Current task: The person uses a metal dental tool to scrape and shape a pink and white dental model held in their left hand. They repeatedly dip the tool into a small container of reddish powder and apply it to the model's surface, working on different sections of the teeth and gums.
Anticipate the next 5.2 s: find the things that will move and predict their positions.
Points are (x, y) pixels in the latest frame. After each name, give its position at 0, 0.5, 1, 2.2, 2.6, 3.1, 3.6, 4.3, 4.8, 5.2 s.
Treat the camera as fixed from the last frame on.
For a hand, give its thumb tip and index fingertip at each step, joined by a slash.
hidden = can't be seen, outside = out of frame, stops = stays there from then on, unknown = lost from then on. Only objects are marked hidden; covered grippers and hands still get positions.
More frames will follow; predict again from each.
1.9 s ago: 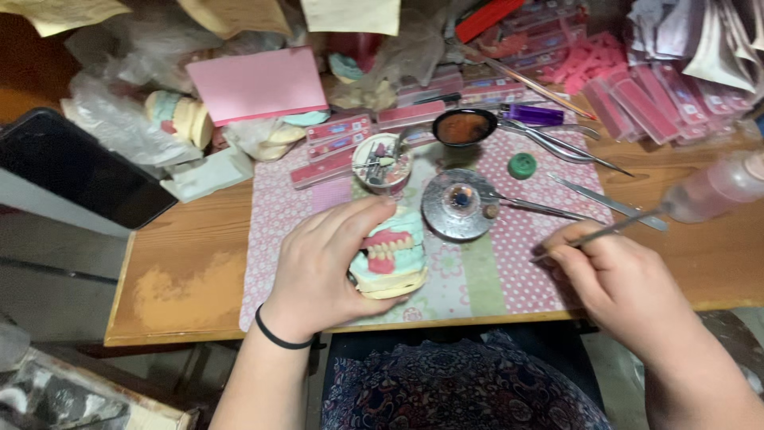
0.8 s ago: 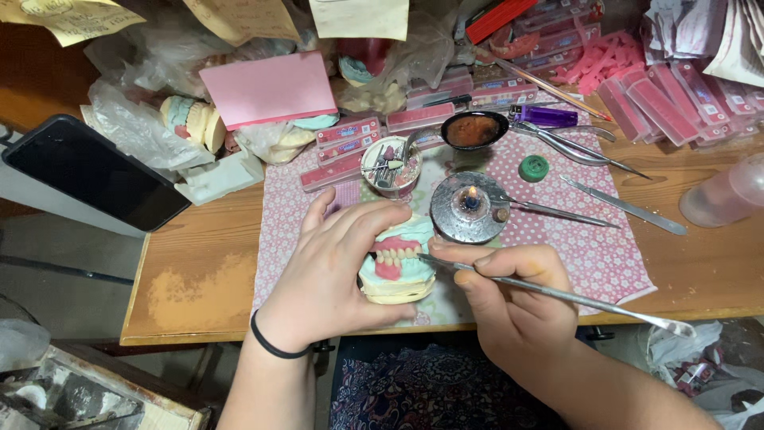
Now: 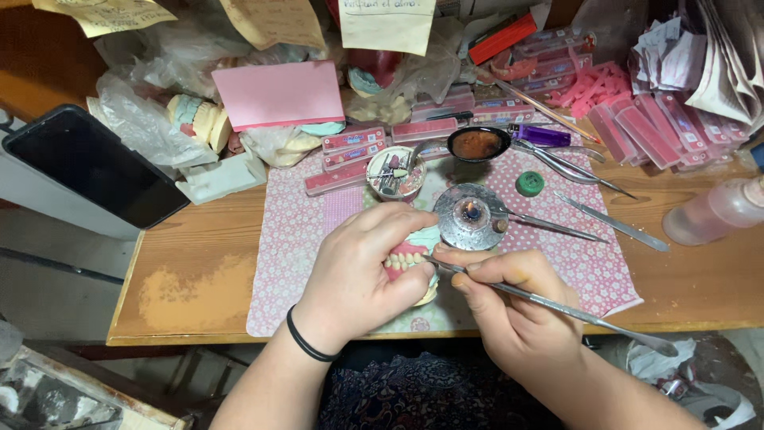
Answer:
dental plaster model with pink wax gums: (411, 262) (410, 262) (410, 263) (413, 261) (412, 261) (415, 261) (389, 265) (371, 275) stops
long metal wax knife: (550, 306) (545, 296) (521, 268) (538, 251) (542, 251) (579, 278) (465, 317) (453, 326) (456, 334) (434, 338)
left hand: (423, 265)/(435, 223) (424, 263)/(431, 224) (423, 265)/(430, 223) (426, 261)/(431, 221) (424, 262)/(431, 222) (426, 270)/(435, 223) (410, 286)/(403, 219) (388, 316)/(381, 230) (388, 304)/(382, 225) (383, 303)/(384, 226)
right hand: (463, 282)/(473, 279) (451, 282)/(460, 269) (442, 271)/(457, 266) (456, 258)/(454, 251) (457, 260)/(458, 255) (523, 261)/(521, 245) (408, 335)/(447, 292) (397, 317)/(436, 295) (405, 323)/(444, 334) (405, 326)/(422, 326)

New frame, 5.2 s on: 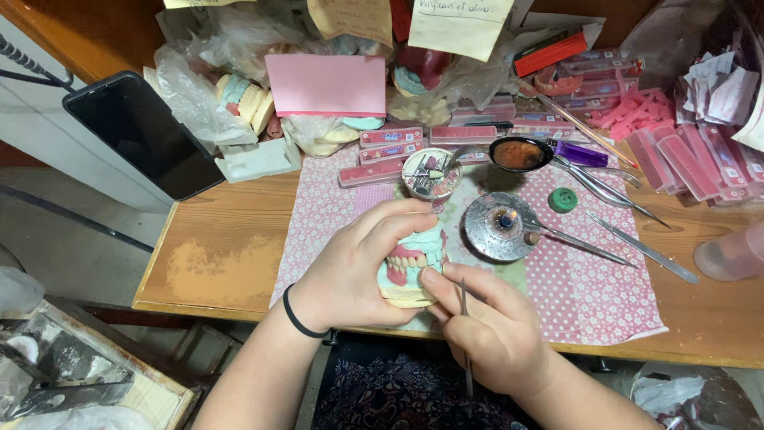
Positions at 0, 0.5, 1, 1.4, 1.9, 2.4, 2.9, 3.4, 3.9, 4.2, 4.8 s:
long metal wax knife: (467, 337) (457, 344) (458, 349) (457, 349) (469, 351) (484, 352) (484, 318) (479, 324) stops
right hand: (439, 322)/(455, 324) (444, 327)/(445, 323) (440, 318)/(450, 328) (438, 316)/(451, 325) (437, 314)/(461, 327) (437, 317)/(475, 332) (450, 261)/(475, 288) (448, 264)/(471, 295) (447, 265)/(470, 295) (447, 265)/(468, 295) (440, 275)/(473, 299)

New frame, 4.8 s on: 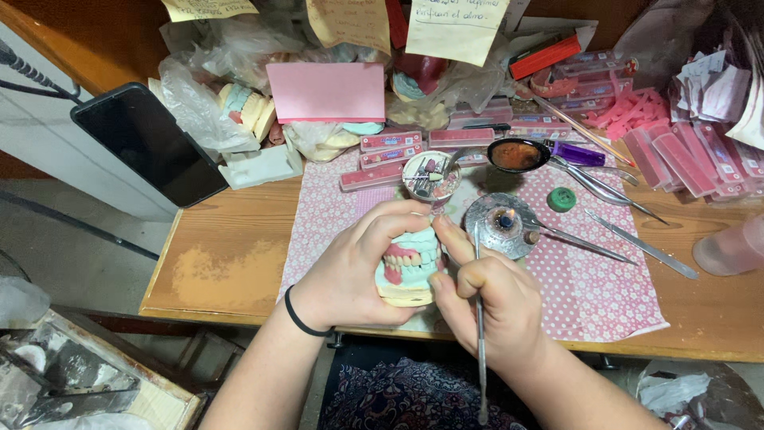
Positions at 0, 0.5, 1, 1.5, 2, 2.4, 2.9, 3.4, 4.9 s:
dental plaster model with pink wax gums: (408, 263) (409, 265) (412, 265) (412, 266) (434, 261) stops
long metal wax knife: (480, 325) (484, 335) (489, 336) (490, 335) (613, 326) (516, 332) (511, 312) (508, 310) (511, 317)
left hand: (416, 300)/(426, 222) (419, 302)/(425, 226) (426, 301)/(429, 229) (424, 302)/(428, 231) (444, 297)/(450, 222) (470, 310)/(461, 225) (434, 266)/(464, 214) (434, 267)/(463, 218) (446, 315)/(461, 217)
right hand: (439, 276)/(471, 298) (432, 309)/(481, 316) (433, 311)/(483, 318) (435, 311)/(483, 317) (595, 294)/(542, 273) (463, 317)/(492, 301) (458, 302)/(491, 297) (456, 304)/(487, 303) (459, 304)/(492, 305)

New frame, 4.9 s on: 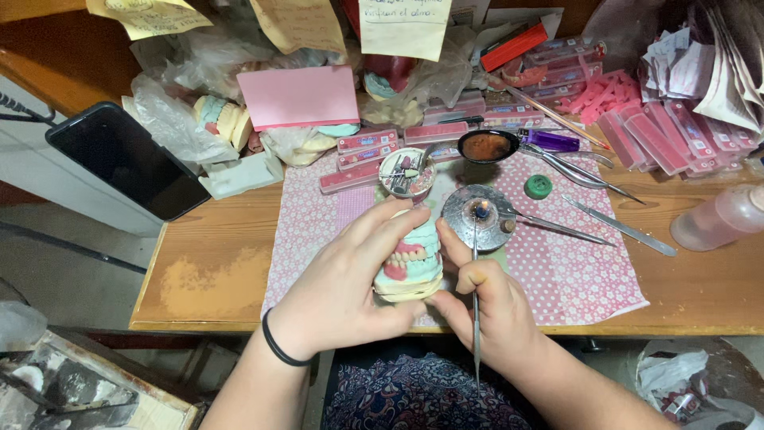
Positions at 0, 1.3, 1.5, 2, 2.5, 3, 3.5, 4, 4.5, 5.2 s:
long metal wax knife: (476, 305) (641, 308) (620, 224) (600, 195) stops
slim metal wax spatula with pointed end: (557, 228) (557, 228) (557, 228) (557, 228) (569, 229) (565, 201) (552, 207) stops
left hand: (418, 308)/(426, 211) (414, 296)/(409, 222) (421, 302)/(412, 215) (414, 296)/(420, 213) (398, 302)/(419, 204) (389, 290)/(452, 212) (382, 292)/(454, 224) (382, 280)/(443, 216) (380, 276)/(445, 219) (377, 271)/(444, 215)
right hand: (435, 297)/(467, 295) (648, 266)/(566, 238) (652, 214)/(649, 215) (620, 211)/(599, 195) (586, 236)/(569, 241) (555, 194)/(534, 185) (565, 201)/(541, 198) (572, 192)/(549, 194) stops

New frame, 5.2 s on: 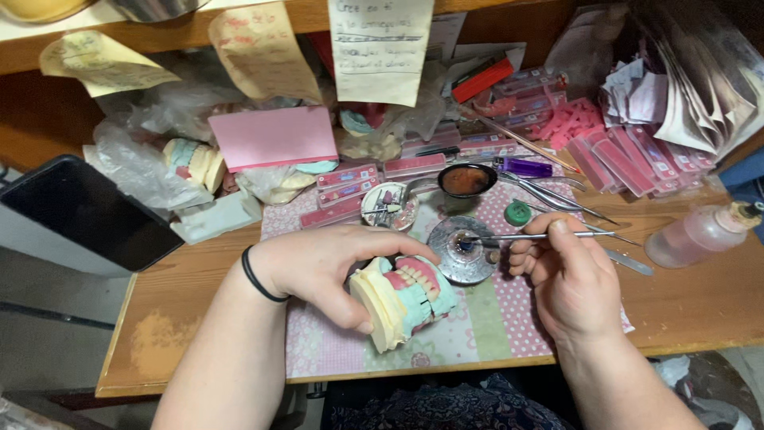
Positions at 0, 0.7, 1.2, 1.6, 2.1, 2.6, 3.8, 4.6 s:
slim metal wax spatula with pointed end: (540, 236) (541, 236) (550, 194) (556, 199) (539, 235) (540, 280) (519, 280) (533, 277)
right hand: (558, 223)/(534, 228) (558, 224)/(537, 229) (557, 183)/(537, 184) (575, 188)/(548, 189) (556, 224)/(536, 226) (563, 268)/(537, 271) (540, 272)/(510, 271) (551, 267)/(523, 272)

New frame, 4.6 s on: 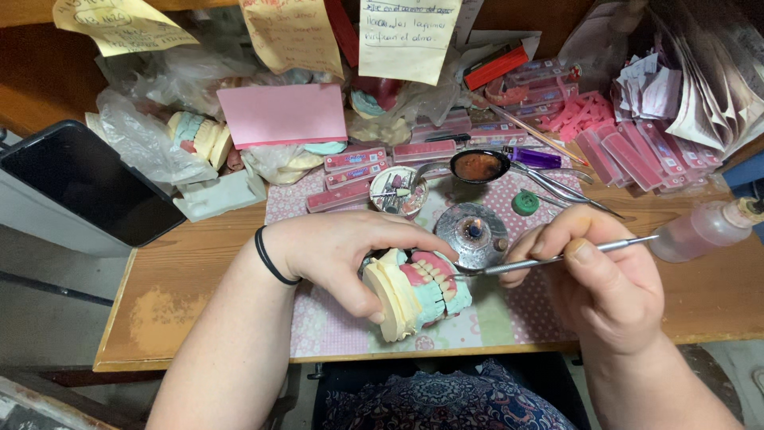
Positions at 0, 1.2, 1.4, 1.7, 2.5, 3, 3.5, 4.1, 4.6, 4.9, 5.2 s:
slim metal wax spatula with pointed end: (554, 259) (570, 189) (565, 189) (567, 189) (553, 276) (554, 281) (557, 275) (539, 263) (567, 223) (548, 227) (549, 230)
left hand: (376, 312)/(451, 257) (375, 307)/(446, 248) (378, 310)/(447, 251) (367, 313)/(442, 255) (361, 308)/(443, 262) (360, 310)/(441, 258) (362, 309)/(442, 261) (358, 307)/(441, 260) (361, 309)/(443, 262) stops
right hand: (574, 249)/(543, 254) (581, 176)/(552, 175) (571, 178)/(548, 177) (582, 179)/(553, 178) (573, 271)/(542, 269) (568, 279)/(541, 276) (570, 270)/(545, 268) (563, 249)/(531, 256) (593, 210)/(554, 211) (562, 212)/(534, 219) (562, 214)/(538, 220)

